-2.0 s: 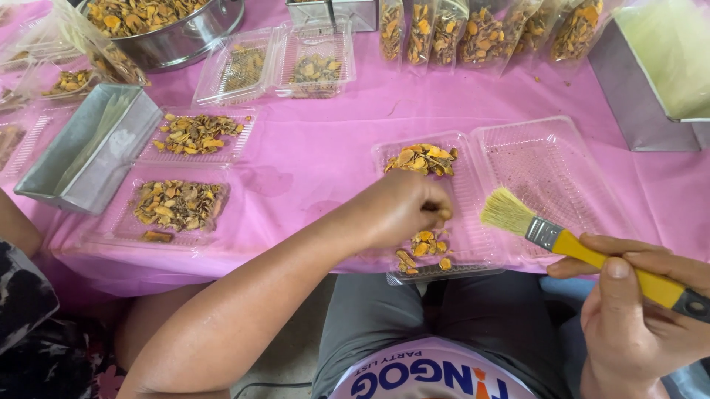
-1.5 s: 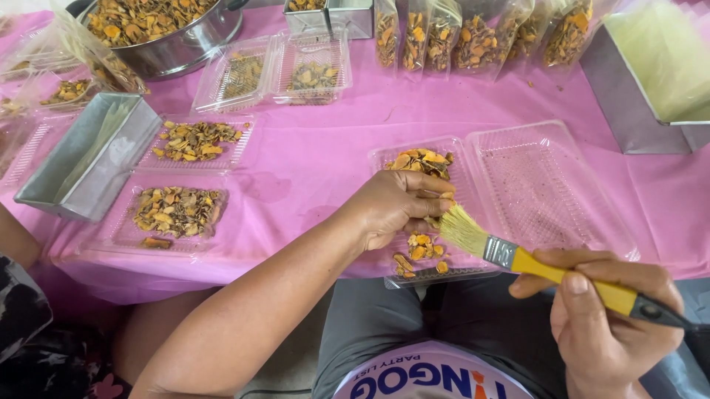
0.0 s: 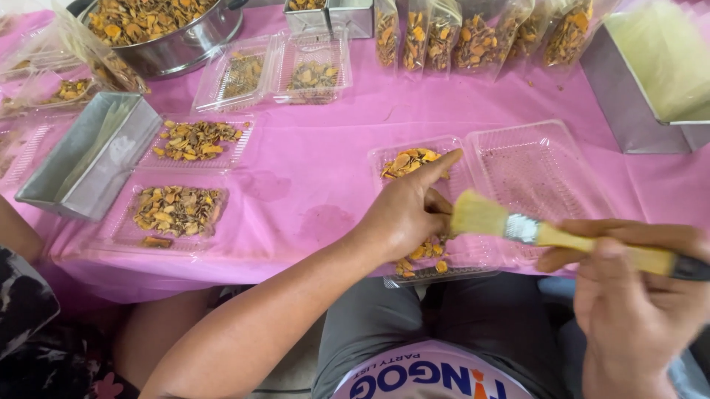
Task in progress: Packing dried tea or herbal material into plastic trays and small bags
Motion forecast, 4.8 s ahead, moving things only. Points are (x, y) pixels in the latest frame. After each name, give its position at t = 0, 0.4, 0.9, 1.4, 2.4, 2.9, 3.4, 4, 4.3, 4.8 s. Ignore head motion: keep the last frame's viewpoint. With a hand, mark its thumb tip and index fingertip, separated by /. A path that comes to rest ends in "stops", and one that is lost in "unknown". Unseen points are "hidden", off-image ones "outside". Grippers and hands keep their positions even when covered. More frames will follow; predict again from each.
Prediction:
yellow-handled paintbrush: (564, 239) (587, 230) (593, 236) (591, 237) (575, 238) (575, 240) (534, 268) (562, 242) (572, 228) (550, 236)
pinch of dried herb slices: (446, 227) (438, 151) hidden hidden hidden hidden hidden hidden hidden hidden
left hand: (443, 229)/(462, 153) (440, 156)/(450, 116) (421, 167)/(427, 163) (438, 189)/(412, 201) (434, 265)/(461, 257) (421, 261)/(419, 272) (444, 229)/(448, 214) (442, 215)/(446, 203) (445, 221)/(447, 211) (442, 227)/(449, 216)
right hand: (606, 241)/(620, 241) (628, 229)/(614, 231) (630, 233)/(615, 239) (633, 244)/(642, 237) (616, 245)/(625, 239) (615, 247)/(626, 242) (560, 278)/(567, 273) (599, 244)/(600, 244) (610, 232)/(614, 231) (579, 234)/(580, 228)

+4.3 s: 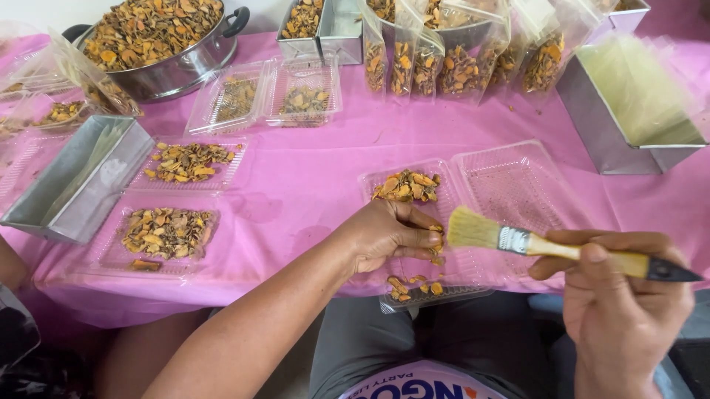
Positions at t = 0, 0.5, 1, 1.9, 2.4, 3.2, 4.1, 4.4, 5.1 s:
yellow-handled paintbrush: (557, 248) (536, 256) (551, 260) (561, 253) (531, 259) (632, 238) (525, 252) (522, 251) (515, 251)
pinch of dried herb slices: (437, 242) (434, 246) (432, 251) (427, 240) (416, 210) hidden hidden hidden hidden
left hand: (436, 240)/(438, 231) (433, 246)/(440, 235) (430, 248)/(431, 237) (422, 236)/(421, 227) (408, 210)/(410, 198) (408, 186)/(415, 193) (399, 284)/(402, 284) (403, 291)/(398, 292) (405, 296)/(396, 294)
right hand: (592, 252)/(596, 251) (563, 254)/(564, 248) (587, 264)/(589, 257) (588, 261)/(595, 256) (546, 258)/(541, 248) (676, 241)/(675, 232) (529, 262)/(546, 256) (524, 257)/(541, 255) (518, 259)/(535, 259)

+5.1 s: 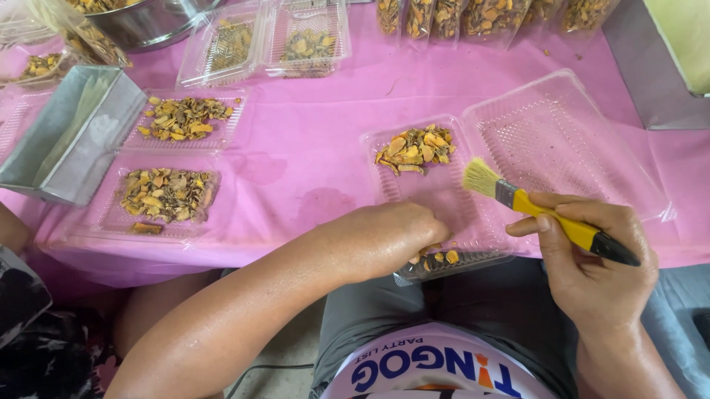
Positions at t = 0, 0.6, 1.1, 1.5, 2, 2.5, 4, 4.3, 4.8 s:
yellow-handled paintbrush: (540, 209) (535, 210) (531, 212) (530, 212) stops
left hand: (414, 256)/(405, 254) (408, 245)/(409, 249) (443, 258)/(423, 249) (415, 244)/(420, 251) (432, 254)/(445, 260) (432, 239)/(427, 249) (411, 239)/(409, 245) (407, 241)/(418, 254) (414, 253)/(410, 258)
right hand: (543, 217)/(563, 218) (536, 220)/(557, 217) (535, 221)/(552, 219) (533, 223)/(550, 218) (534, 222)/(551, 220) (532, 225)/(550, 221) stops

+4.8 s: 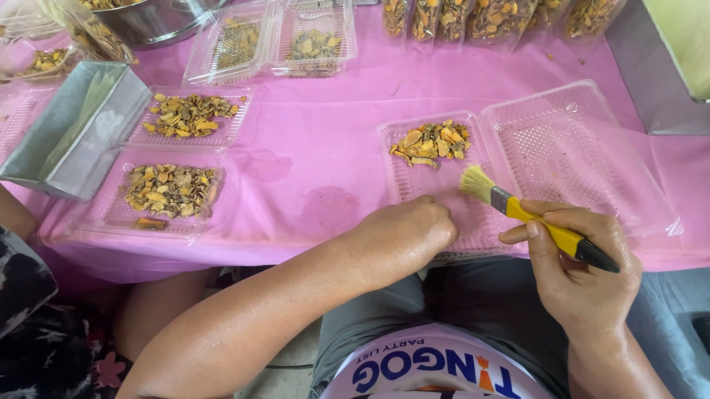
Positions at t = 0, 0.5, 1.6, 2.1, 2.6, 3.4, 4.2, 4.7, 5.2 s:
yellow-handled paintbrush: (530, 216) (541, 214) (553, 221) (565, 225) (556, 238) (607, 223) (612, 225) (593, 231) (610, 241)
pinch of dried herb slices: hidden hidden hidden (445, 197) (454, 191) (446, 130) hidden hidden hidden
left hand: (418, 252)/(414, 257) (425, 240)/(424, 226) (403, 220)/(418, 229) (435, 193)/(453, 199) (447, 195)/(458, 184) (436, 125)/(453, 131) (444, 142)/(444, 153) (427, 243)/(418, 254) (449, 221)/(454, 222)
right hand: (533, 227)/(549, 223) (544, 223)/(564, 224) (562, 230)/(579, 230) (582, 231)/(599, 230) (587, 239)/(588, 235) (635, 225)/(646, 229) (642, 228)/(654, 233) (617, 235)/(633, 234) (660, 251)/(646, 246)

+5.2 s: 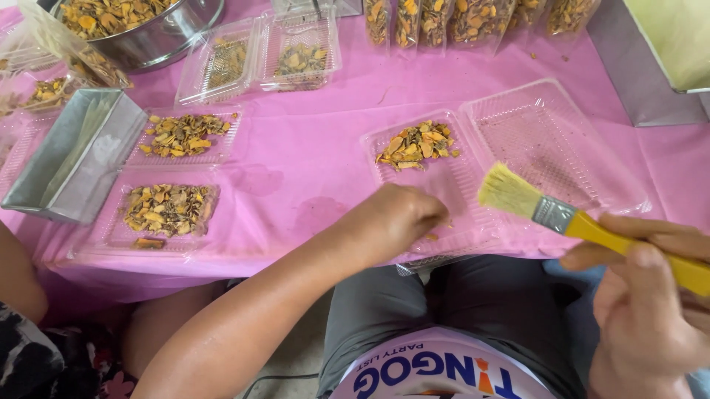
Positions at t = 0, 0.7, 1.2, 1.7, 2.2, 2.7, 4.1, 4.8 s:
yellow-handled paintbrush: (599, 234) (589, 221) (594, 222) (599, 222) (594, 223) (581, 248) (533, 160) (551, 150)
clear plastic clamshell tray with dried herbs: (481, 177) (483, 177) (483, 177) (483, 177) (483, 177) (483, 177) (475, 173) (439, 161)
left hand: (440, 222)/(446, 223) (439, 126)/(431, 137) (400, 220)/(399, 223) (398, 242)/(414, 249) (400, 238)/(407, 252) (455, 211)/(461, 209) (364, 198)/(369, 202) (337, 201)/(358, 161)
right hand: (648, 242)/(635, 237) (620, 227)/(625, 219) (632, 228)/(643, 223) (635, 231)/(644, 226) (629, 230)/(638, 228) (627, 257)/(637, 249) (538, 196)/(519, 173) (553, 171)/(538, 162)

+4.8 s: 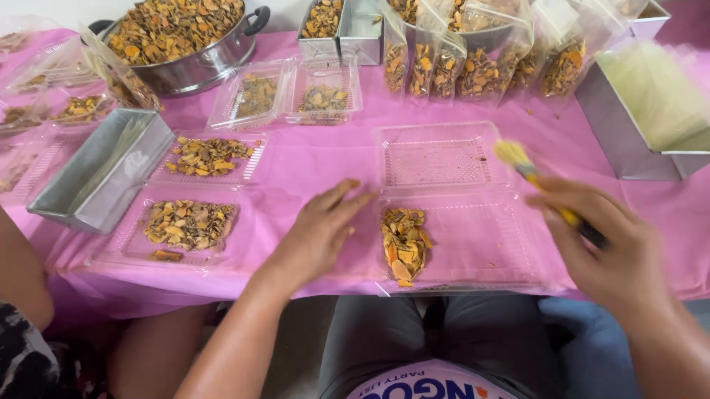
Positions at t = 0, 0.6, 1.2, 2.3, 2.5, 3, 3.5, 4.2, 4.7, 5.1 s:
yellow-handled paintbrush: (546, 192) (532, 159) (536, 148) (532, 149) (534, 168) (533, 158) (383, 176) (409, 185) stops
clear plastic clamshell tray with dried herbs: (446, 196) (452, 177) (444, 173) (450, 171) (468, 158) stops
left hand: (352, 226)/(376, 190) (386, 238)/(413, 210) (411, 244)/(442, 227) (410, 234)/(434, 227) (411, 233)/(437, 228) (419, 234)/(430, 230) (371, 289)/(407, 273) (418, 133)/(428, 117) (366, 107)/(388, 93) (380, 93)/(359, 117)
right hand: (548, 210)/(535, 202) (534, 171)/(530, 163) (536, 156)/(529, 150) (534, 146)/(520, 153) (539, 162)/(528, 168) (538, 162)/(519, 157) (375, 208)/(369, 193) (446, 211)/(441, 157) (702, 90)/(684, 88) (692, 99)/(695, 96)

